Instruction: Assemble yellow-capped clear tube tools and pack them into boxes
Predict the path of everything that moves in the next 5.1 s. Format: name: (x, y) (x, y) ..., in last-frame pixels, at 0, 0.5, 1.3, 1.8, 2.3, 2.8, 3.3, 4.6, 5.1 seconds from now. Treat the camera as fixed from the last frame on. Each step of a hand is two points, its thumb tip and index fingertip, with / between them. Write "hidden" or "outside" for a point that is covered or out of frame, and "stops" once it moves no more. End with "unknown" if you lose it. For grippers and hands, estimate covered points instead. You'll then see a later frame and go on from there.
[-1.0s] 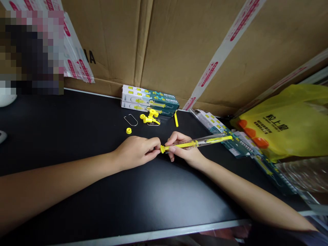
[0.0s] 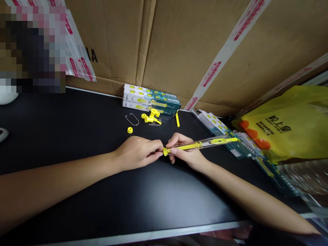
clear tube tool with yellow plunger: (200, 145) (199, 143) (193, 143) (187, 136) (183, 123) (177, 128) (165, 118) (166, 122) (166, 124)
left hand: (160, 153)/(158, 154) (162, 152)/(161, 152) (160, 151)/(159, 147) (160, 143)/(155, 146) (156, 135)/(150, 141) (154, 131)/(146, 140) (145, 120)/(137, 131) stops
right hand: (169, 150)/(170, 148) (170, 147)/(171, 147) (169, 147)/(169, 145) (168, 154)/(166, 143) (155, 122)/(157, 118) (181, 124)/(182, 126) (202, 118)/(203, 118) (195, 119)/(194, 124) (194, 121)/(193, 125)

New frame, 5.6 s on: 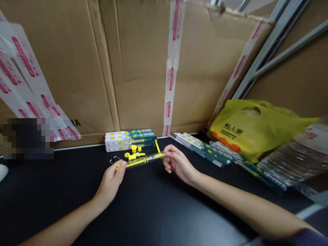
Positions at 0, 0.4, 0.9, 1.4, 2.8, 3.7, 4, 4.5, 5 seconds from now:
clear tube tool with yellow plunger: (145, 160) (138, 151) (135, 151) (138, 153) (144, 159) (146, 161) (146, 160) (144, 162) (143, 163)
yellow flanged tube cap: (134, 148) (139, 149) (146, 151) (154, 153) (168, 151) (170, 156) (169, 155) (169, 156) (166, 159)
right hand: (167, 152)/(168, 153) (159, 166)/(158, 169) (134, 151)/(133, 149) (152, 150)/(154, 151) (167, 149)/(168, 149) (171, 155)/(168, 156) (171, 155)/(170, 158) (169, 159)/(168, 156) (165, 162)/(165, 156)

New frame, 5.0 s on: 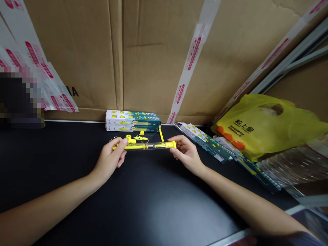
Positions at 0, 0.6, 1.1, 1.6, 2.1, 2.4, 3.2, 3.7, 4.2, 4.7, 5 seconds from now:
clear tube tool with yellow plunger: (146, 146) (144, 148) (145, 150) (144, 155) (143, 150) (145, 150) (146, 153) (144, 145) (140, 140) (141, 141) (144, 144)
yellow flanged tube cap: (172, 145) (170, 151) (168, 151) (166, 164) (166, 154) (169, 150) (168, 148) (165, 137) (159, 129) (161, 133) (164, 138)
small yellow end cap: (142, 133) (142, 133) (142, 133) (142, 133) (142, 133) (142, 133) (142, 133) (142, 133) (141, 133) (156, 137) (170, 141)
left hand: (127, 140)/(123, 151) (122, 137)/(122, 148) (124, 138)/(125, 149) (124, 137)/(125, 147) (124, 138)/(122, 148) (130, 142)/(125, 153) (141, 153)/(139, 155) (135, 147)/(135, 150) (130, 143)/(131, 148) (132, 144)/(132, 149) (134, 146)/(134, 151)
right hand: (170, 148)/(170, 142) (172, 147)/(170, 145) (168, 154)/(169, 146) (172, 150)/(167, 146) (166, 159)/(167, 152) (168, 153)/(168, 147) (168, 151)/(167, 144) (168, 143)/(167, 139) (144, 135)/(140, 133) (156, 136)/(155, 133) (171, 144)/(172, 141)

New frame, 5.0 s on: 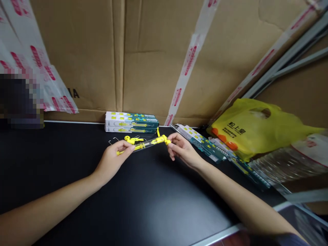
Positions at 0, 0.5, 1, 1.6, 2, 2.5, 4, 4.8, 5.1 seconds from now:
clear tube tool with yellow plunger: (143, 145) (147, 148) (147, 150) (147, 150) (147, 150) (148, 152) stops
yellow flanged tube cap: (162, 139) (166, 144) (166, 145) (166, 146) (167, 146) (167, 150) stops
small yellow end cap: (168, 142) (172, 142) (172, 143) (172, 144) (172, 145) (172, 149) stops
left hand: (134, 147)/(133, 151) (137, 149)/(135, 153) (138, 149)/(136, 153) (138, 150)/(136, 154) (138, 150)/(136, 154) stops
right hand: (169, 145)/(170, 142) (172, 145)/(171, 142) (173, 146)/(172, 142) (171, 147)/(171, 143) (171, 145)/(170, 145) (171, 143)/(172, 154) (170, 144)/(171, 152) stops

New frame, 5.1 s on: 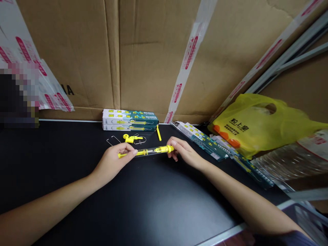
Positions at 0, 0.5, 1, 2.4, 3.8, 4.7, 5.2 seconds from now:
right hand: (170, 141)/(170, 150) (169, 142)/(171, 153) (168, 143)/(170, 152) (168, 143)/(169, 154) (167, 145)/(169, 156) stops

